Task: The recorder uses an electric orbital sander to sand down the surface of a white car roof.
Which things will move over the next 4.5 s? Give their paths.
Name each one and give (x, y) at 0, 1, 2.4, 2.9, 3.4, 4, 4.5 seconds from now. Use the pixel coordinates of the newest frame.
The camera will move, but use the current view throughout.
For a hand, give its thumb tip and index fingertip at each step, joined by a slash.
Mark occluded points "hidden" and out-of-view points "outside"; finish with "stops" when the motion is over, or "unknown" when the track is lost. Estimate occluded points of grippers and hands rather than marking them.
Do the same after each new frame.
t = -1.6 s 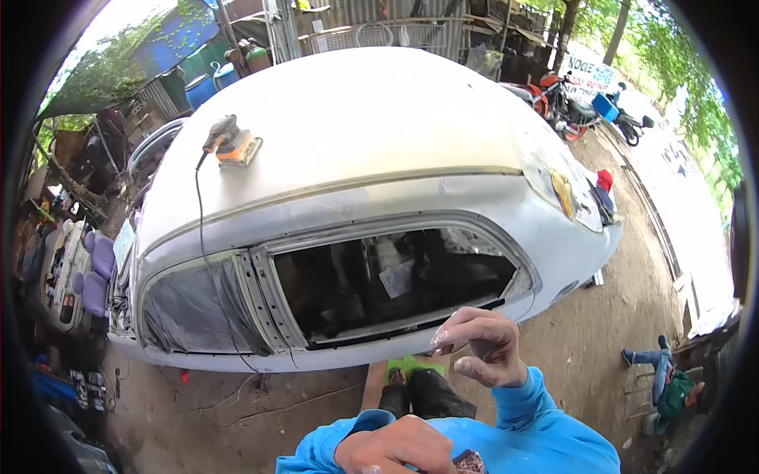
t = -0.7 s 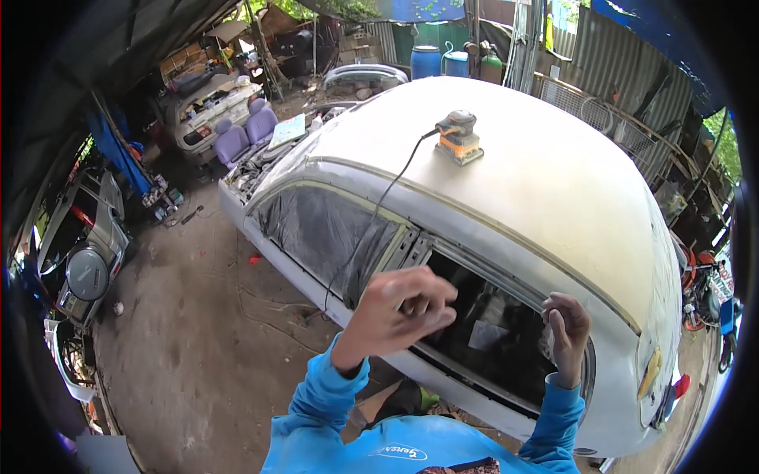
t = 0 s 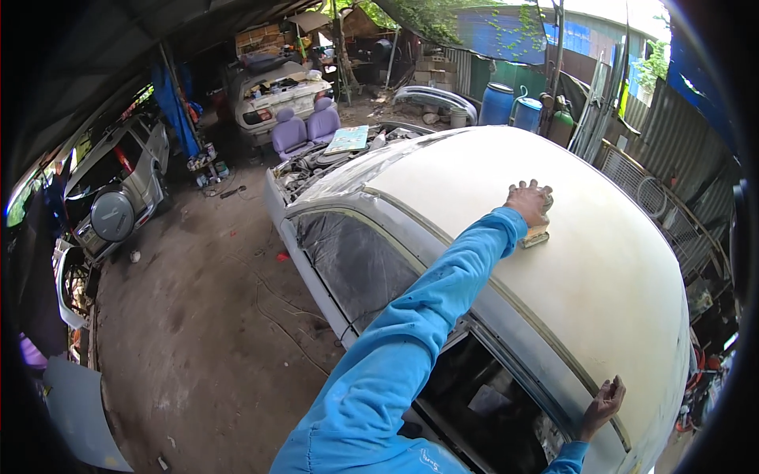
orange and grey corded orbital sander: (535, 228) (523, 221) (584, 309) (543, 292) (562, 316) (572, 321) (591, 342)
left hand: (546, 225)/(547, 191) (536, 211)/(535, 193) (595, 292)/(600, 286) (560, 278)/(567, 267) (580, 302)/(587, 289) (591, 308)/(597, 293) (610, 334)/(615, 315)
right hand: (610, 382)/(617, 375) (603, 389)/(611, 384) (548, 307)/(598, 301) (580, 408)/(593, 404) (595, 429)/(608, 422) stops

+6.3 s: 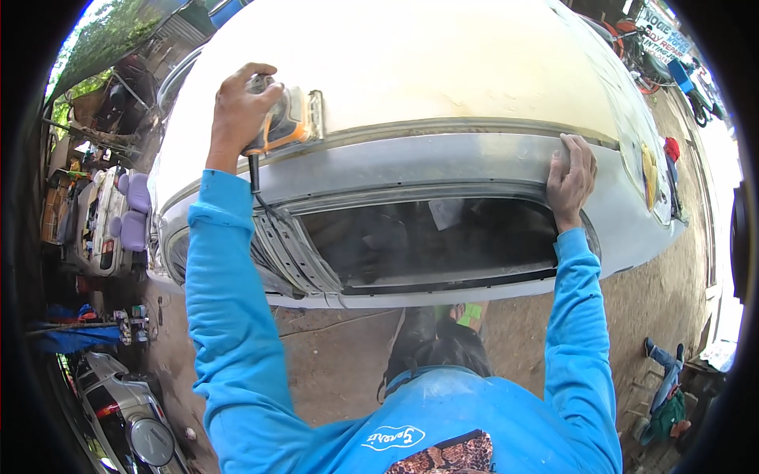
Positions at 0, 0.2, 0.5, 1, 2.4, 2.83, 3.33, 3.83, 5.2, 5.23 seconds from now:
orange and grey corded orbital sander: (285, 116) (271, 118) (336, 101) (328, 101) (270, 113) (279, 118) (310, 92) (331, 67) (351, 45) (356, 43)
left hand: (278, 86)/(274, 72) (267, 88)/(262, 74) (339, 65)/(332, 49) (326, 70)/(320, 50) (262, 85)/(256, 68) (272, 91)/(269, 74) (310, 67)/(298, 48) (334, 41)/(323, 22) (352, 19)/(335, 4) (359, 18)/(342, 2)

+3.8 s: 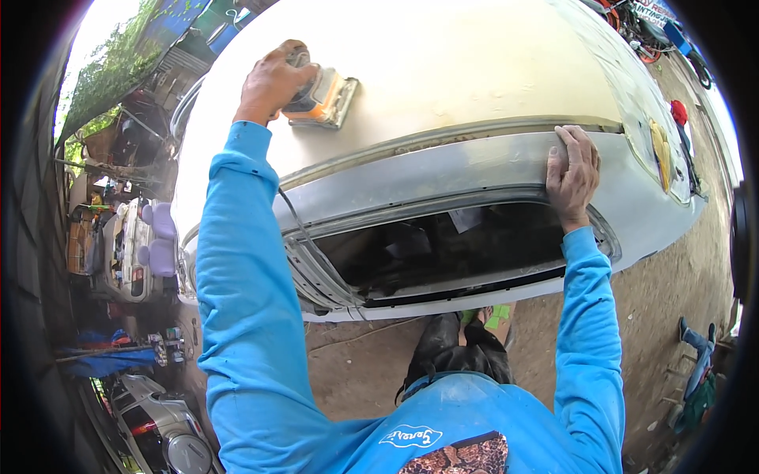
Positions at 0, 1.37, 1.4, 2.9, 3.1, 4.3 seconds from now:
orange and grey corded orbital sander: (317, 94) (335, 66) (339, 64) (323, 43) (323, 34) (341, 31)
left hand: (313, 69)/(301, 50) (329, 41)/(312, 28) (336, 39)/(318, 25) (325, 20)/(314, 9) (325, 12)/(312, 3) outside
right hand: (556, 149)/(560, 128) (554, 154)/(559, 131) (554, 154)/(559, 131) (561, 166)/(564, 141) (564, 169)/(567, 143) (508, 108)/(515, 79)

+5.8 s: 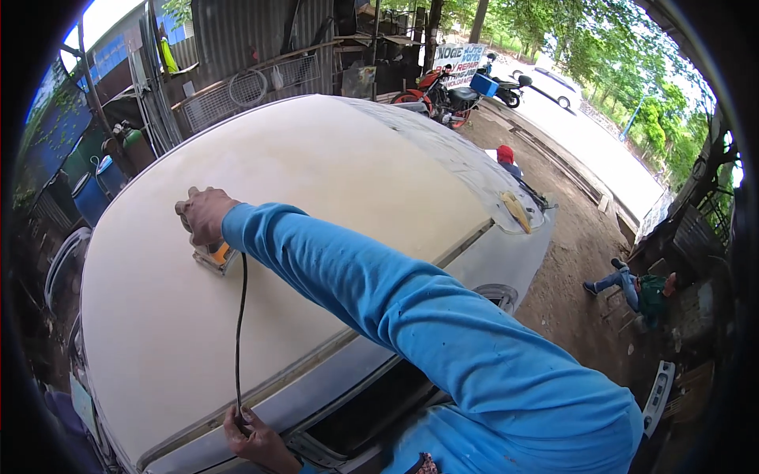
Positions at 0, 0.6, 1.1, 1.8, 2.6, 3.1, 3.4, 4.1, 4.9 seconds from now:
orange and grey corded orbital sander: (213, 246) (198, 257) (181, 262) (202, 253) (252, 212) (252, 231) (258, 229) (268, 219) (264, 255)
left hand: (238, 409)/(232, 407) (255, 386)/(248, 392) (249, 396)/(245, 398) (269, 392)/(261, 391) (274, 389)/(266, 389) (292, 387)/(284, 386) (292, 387)/(283, 386) (292, 386)/(283, 384) (291, 382)/(265, 369)
right hand: (197, 241)/(185, 215) (185, 242)/(175, 223) (171, 251)/(160, 229) (187, 241)/(170, 227) (239, 199)/(225, 179) (240, 218)/(225, 197) (247, 213)/(230, 191) (257, 213)/(238, 190) (226, 237)/(234, 225)

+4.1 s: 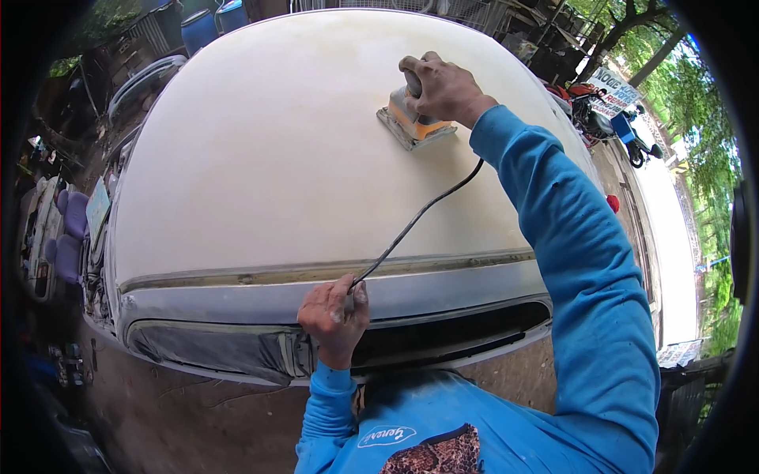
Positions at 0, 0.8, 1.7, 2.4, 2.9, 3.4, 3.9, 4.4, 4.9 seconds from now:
orange and grey corded orbital sander: (416, 114) (397, 144) (291, 121) (307, 109) (280, 71) (335, 63) (230, 97) (286, 75) (337, 64)
left hand: (353, 285)/(348, 280) (360, 281)/(344, 254) (296, 95)/(280, 68) (309, 92)/(300, 60) (287, 52)/(278, 31) (344, 48)/(339, 25) (232, 77)/(224, 56) (292, 57)/(279, 34) (346, 50)/(337, 27)
right hand: (409, 102)/(400, 72) (374, 105)/(379, 100) (442, 147)/(438, 141) (437, 173)/(435, 162) (435, 179)/(436, 166) stops

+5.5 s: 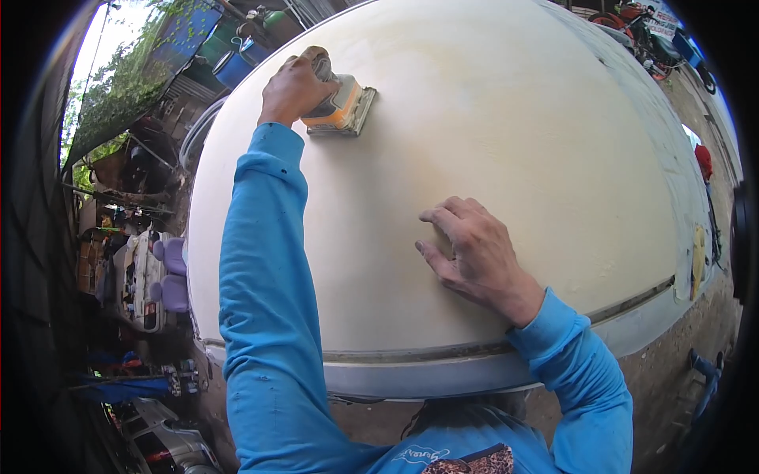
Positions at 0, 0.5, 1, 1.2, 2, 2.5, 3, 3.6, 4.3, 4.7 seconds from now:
orange and grey corded orbital sander: (338, 102) (259, 168) (254, 188) (275, 166) (294, 149) (295, 149) (283, 167) (269, 180) (303, 153) (281, 153)
left hand: (335, 84)/(319, 56) (251, 153)/(231, 130) (243, 174)/(224, 151) (264, 150)/(244, 127) (287, 135)/(271, 107) (290, 132)/(271, 105) (274, 152)/(251, 127) (258, 165)/(234, 145) (295, 140)/(276, 111) (272, 137)/(251, 116)
right hand: (426, 247)/(428, 221) (433, 246)/(434, 223) (434, 244)/(436, 222) (433, 244)/(437, 221) (414, 243)/(418, 219) (410, 243)/(412, 220) (452, 230)/(455, 209) (476, 210)/(477, 190) (441, 233)/(442, 211) (438, 229)/(439, 207)

